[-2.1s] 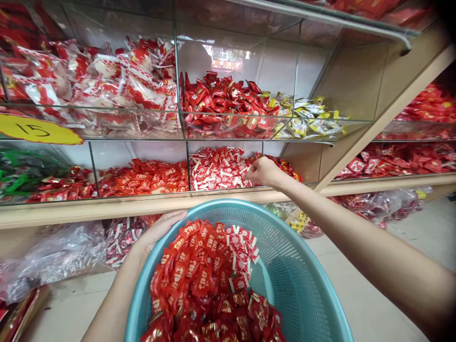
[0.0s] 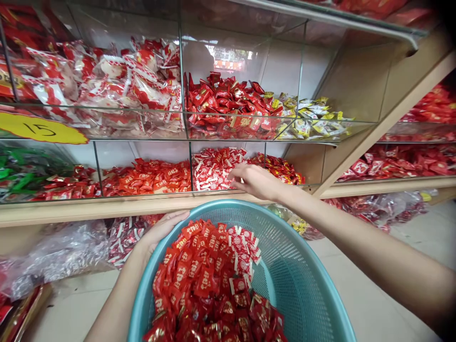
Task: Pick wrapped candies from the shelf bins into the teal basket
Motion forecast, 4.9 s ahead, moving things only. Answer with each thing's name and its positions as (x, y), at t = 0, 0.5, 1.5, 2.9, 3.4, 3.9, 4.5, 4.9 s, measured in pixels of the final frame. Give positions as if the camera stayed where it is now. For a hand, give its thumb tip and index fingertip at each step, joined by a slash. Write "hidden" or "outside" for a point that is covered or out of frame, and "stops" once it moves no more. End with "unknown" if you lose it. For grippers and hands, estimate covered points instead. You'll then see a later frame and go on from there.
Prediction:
red and white wrapped candy: hidden (226, 174) (238, 254) hidden hidden hidden hidden hidden
red and white wrapped candy: hidden hidden hidden (203, 175) (205, 174) (237, 227) hidden hidden
right hand: (233, 187)/(229, 188) (233, 181)/(228, 182) (248, 276)/(243, 269) (201, 182)/(205, 181) (204, 179)/(207, 177) (239, 235)/(238, 231) (215, 202)/(218, 204) (198, 186)/(199, 187)

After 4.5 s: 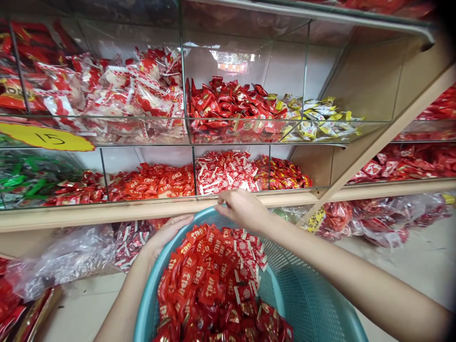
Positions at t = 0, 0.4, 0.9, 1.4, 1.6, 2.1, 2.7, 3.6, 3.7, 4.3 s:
red and white wrapped candy: hidden (204, 183) (227, 200) (239, 230) (236, 231) hidden hidden hidden hidden hidden
red and white wrapped candy: hidden hidden hidden hidden hidden (218, 186) (243, 217) hidden hidden hidden
right hand: (219, 207)/(222, 208) (202, 190)/(204, 191) (234, 198)/(236, 202) (245, 224)/(246, 227) (242, 216)/(246, 219) (216, 191)/(222, 193) (249, 220)/(252, 222) (243, 212)/(247, 215) (238, 200)/(240, 203) (226, 183)/(225, 179)

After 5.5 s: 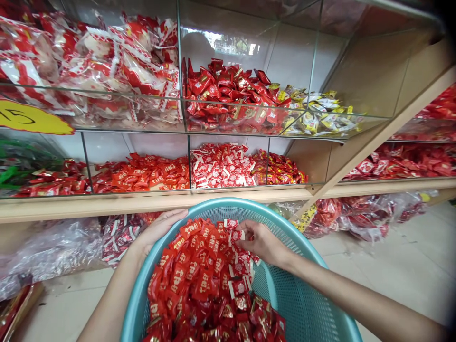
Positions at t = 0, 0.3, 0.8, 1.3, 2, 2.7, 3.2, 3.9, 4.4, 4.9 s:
teal plastic basket: (240, 282) (241, 279) (244, 281) (246, 289) (243, 291) (243, 289) (245, 287) (242, 290) (241, 286) (241, 273)
red and white wrapped candy: hidden hidden hidden (204, 179) (244, 227) (241, 237) hidden hidden hidden hidden
red and white wrapped candy: hidden hidden hidden hidden hidden hidden (215, 179) (234, 194) (242, 224) hidden
right hand: (237, 243)/(237, 235) (238, 245)/(232, 234) (199, 180)/(209, 180) (197, 186)/(206, 175) (247, 233)/(249, 231) (240, 243)/(240, 234) (220, 185)/(216, 187) (235, 197)/(237, 196) (250, 219)/(245, 221) (229, 191)/(226, 195)

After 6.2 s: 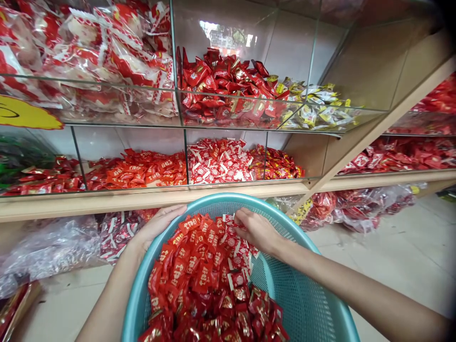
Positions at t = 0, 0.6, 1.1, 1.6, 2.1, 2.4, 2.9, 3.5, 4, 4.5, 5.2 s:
teal plastic basket: (239, 279) (240, 274) (238, 269) (239, 277) (240, 274) (240, 274) (240, 273) (234, 265) (239, 271) (240, 274) (240, 277)
red and white wrapped candy: hidden hidden (213, 171) (230, 205) hidden hidden hidden hidden hidden hidden hidden
right hand: (238, 228)/(239, 227) (220, 193)/(223, 196) (207, 175)/(215, 174) (230, 212)/(234, 208) (225, 201)/(230, 203) (211, 175)/(219, 179) (212, 173)/(223, 178) (166, 169)/(176, 173) (212, 168)/(216, 166) (206, 175)/(211, 175) (214, 163)/(222, 166)

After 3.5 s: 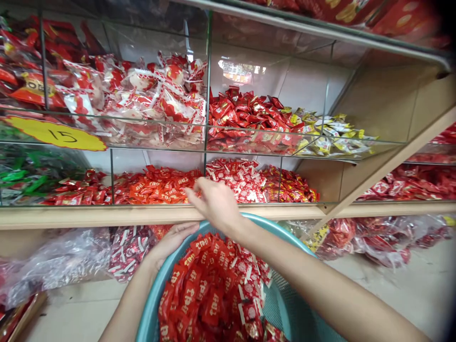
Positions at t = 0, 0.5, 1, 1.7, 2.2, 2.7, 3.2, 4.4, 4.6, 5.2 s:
teal plastic basket: (251, 294) (255, 302) (256, 305) (256, 308) (257, 312) (257, 316) (258, 309) (259, 315) stops
red and white wrapped candy: hidden hidden hidden (232, 183) (259, 237) (249, 237) hidden hidden hidden hidden
right hand: (189, 188)/(195, 191) (227, 186)/(231, 184) (221, 193)/(226, 193) (232, 183)/(238, 186) (268, 239)/(265, 241) (259, 236)/(254, 239) (255, 233)/(253, 236) (255, 245)/(253, 243) (253, 248)/(251, 247) (245, 250)/(245, 249)

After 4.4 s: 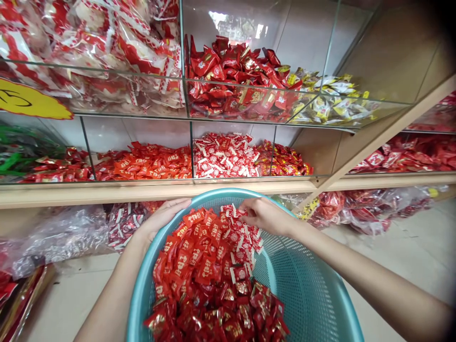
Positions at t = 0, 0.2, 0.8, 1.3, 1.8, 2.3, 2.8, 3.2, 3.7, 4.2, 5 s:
teal plastic basket: (244, 276) (243, 276) (243, 275) (243, 269) (244, 272) (243, 273) (244, 273) (244, 272) (245, 274) (241, 270) (242, 264)
red and white wrapped candy: hidden hidden hidden hidden (206, 167) (229, 198) (233, 207) hidden hidden hidden hidden
red and white wrapped candy: hidden hidden hidden hidden hidden hidden hidden hidden (214, 167) (235, 184) (234, 205)
right hand: (243, 217)/(242, 215) (241, 220)/(239, 219) (234, 222)/(235, 222) (220, 171)/(220, 174) (204, 170)/(209, 165) (235, 204)/(239, 203) (236, 218)/(240, 212) (222, 169)/(219, 171) (218, 175)/(214, 172) (235, 189)/(236, 187) (237, 200)/(236, 203)

